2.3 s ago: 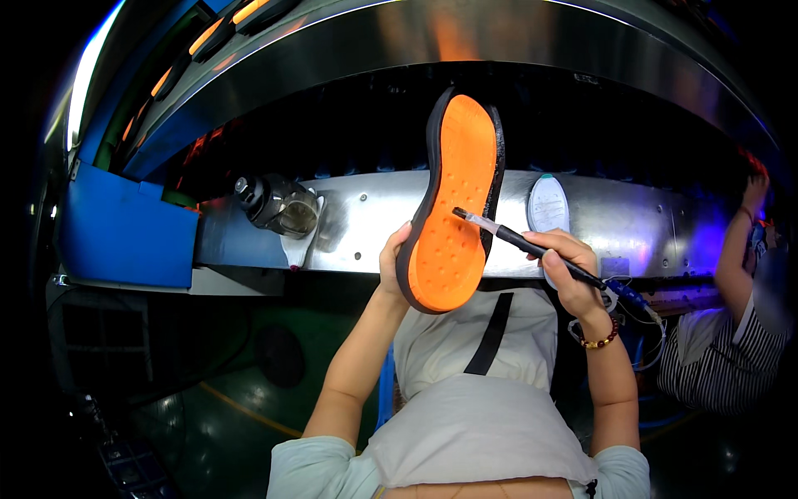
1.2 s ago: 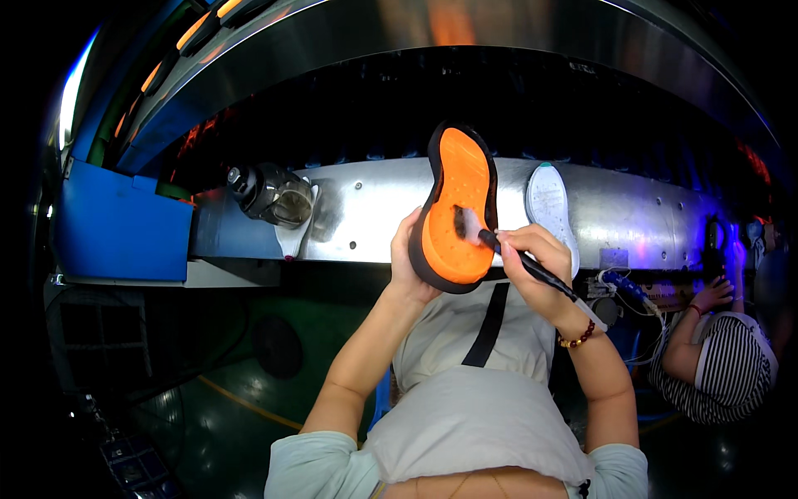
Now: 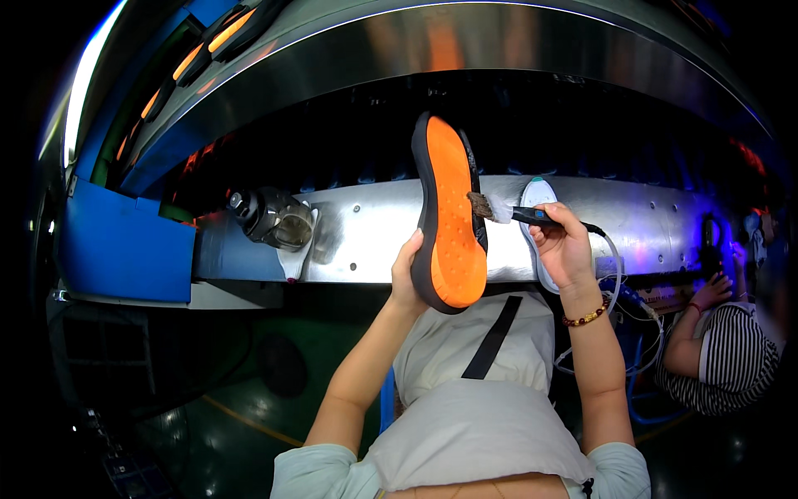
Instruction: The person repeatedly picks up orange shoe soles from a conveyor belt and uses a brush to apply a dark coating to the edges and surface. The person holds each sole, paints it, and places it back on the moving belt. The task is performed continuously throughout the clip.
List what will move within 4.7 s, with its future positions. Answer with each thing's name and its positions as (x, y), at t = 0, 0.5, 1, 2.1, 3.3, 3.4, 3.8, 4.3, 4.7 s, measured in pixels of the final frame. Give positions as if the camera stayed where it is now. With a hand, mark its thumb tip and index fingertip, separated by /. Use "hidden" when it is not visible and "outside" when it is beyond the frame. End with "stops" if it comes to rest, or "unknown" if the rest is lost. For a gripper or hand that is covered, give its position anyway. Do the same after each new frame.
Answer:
orange shoe sole with black rim: (449, 212) (442, 198) outside stops
orange shoe sole with black rim: hidden outside outside (466, 243) (469, 255) (482, 255) (463, 241) (422, 209) (413, 194)
black-handled brush with tube: (530, 216) (601, 242) (583, 242) (591, 237) (532, 234) (522, 219) (526, 263) (545, 255) (546, 303)
left hand: (417, 230)/(453, 219) (356, 249)/(402, 224) outside (432, 246)/(470, 211) (401, 221)/(456, 195) (407, 222)/(464, 193) (389, 219)/(443, 186) (338, 211)/(395, 162) (322, 193)/(372, 140)
right hand: (554, 207)/(542, 210) (618, 246)/(612, 242) (601, 251)/(592, 240) (594, 241)/(594, 227) (515, 245)/(509, 229) (506, 234)/(499, 217) (511, 280)/(504, 262) (532, 282)/(528, 264) (544, 317)/(539, 299)

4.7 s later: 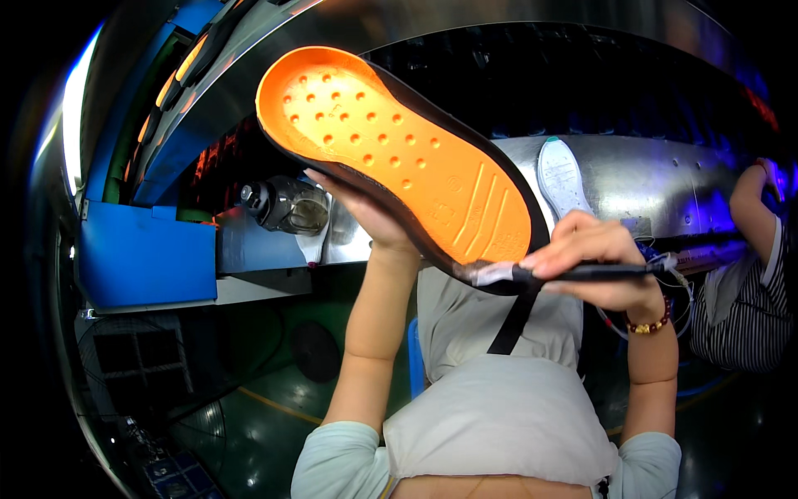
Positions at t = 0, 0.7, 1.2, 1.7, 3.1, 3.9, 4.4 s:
orange shoe sole with black rim: (401, 165) (443, 78) (442, 75) (458, 74) (502, 228) (511, 206) (481, 190)
black-handled brush with tube: (555, 272) (544, 229) (534, 243) (536, 232) (603, 244) (556, 156) (534, 262)
left hand: (308, 176)/(354, 115) (335, 204)/(420, 127) (364, 187)/(400, 143) (359, 175)/(397, 138) (422, 215)/(457, 222) (442, 179)/(513, 166) (423, 180)/(483, 165)
right hand: (554, 288)/(545, 268) (558, 250)/(554, 225) (531, 271)/(529, 249) (536, 260)/(526, 240) (588, 261)/(578, 248) (547, 156)/(544, 143) (515, 251)/(514, 240)

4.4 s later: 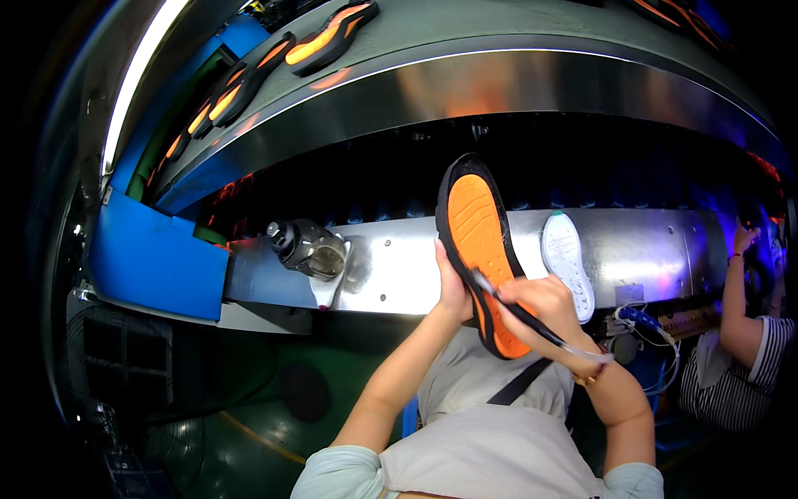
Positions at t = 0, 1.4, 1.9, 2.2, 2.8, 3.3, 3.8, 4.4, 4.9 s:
orange shoe sole with black rim: (484, 256) (443, 226) (425, 216) (440, 212) (527, 273) (516, 319) (501, 317) (502, 302) (499, 281)
black-handled brush with tube: (524, 316) (546, 320) (554, 324) (552, 314) (565, 354) (573, 340) (605, 318) (614, 300) (567, 319)
left hand: (435, 244)/(486, 234) (371, 232)/(437, 185) (345, 224)/(397, 178) (361, 234)/(431, 191) (476, 260)/(506, 270) (500, 289)/(509, 303) (428, 293)/(447, 309) (428, 287)/(456, 296) (457, 276)/(487, 274)
right hand: (509, 307)/(508, 298) (540, 334)/(534, 320) (552, 338)/(545, 325) (560, 319)/(554, 303) (555, 371)/(546, 361) (567, 357)/(554, 352) (592, 344)/(583, 335) (602, 321)/(595, 300) (570, 317)/(568, 305)

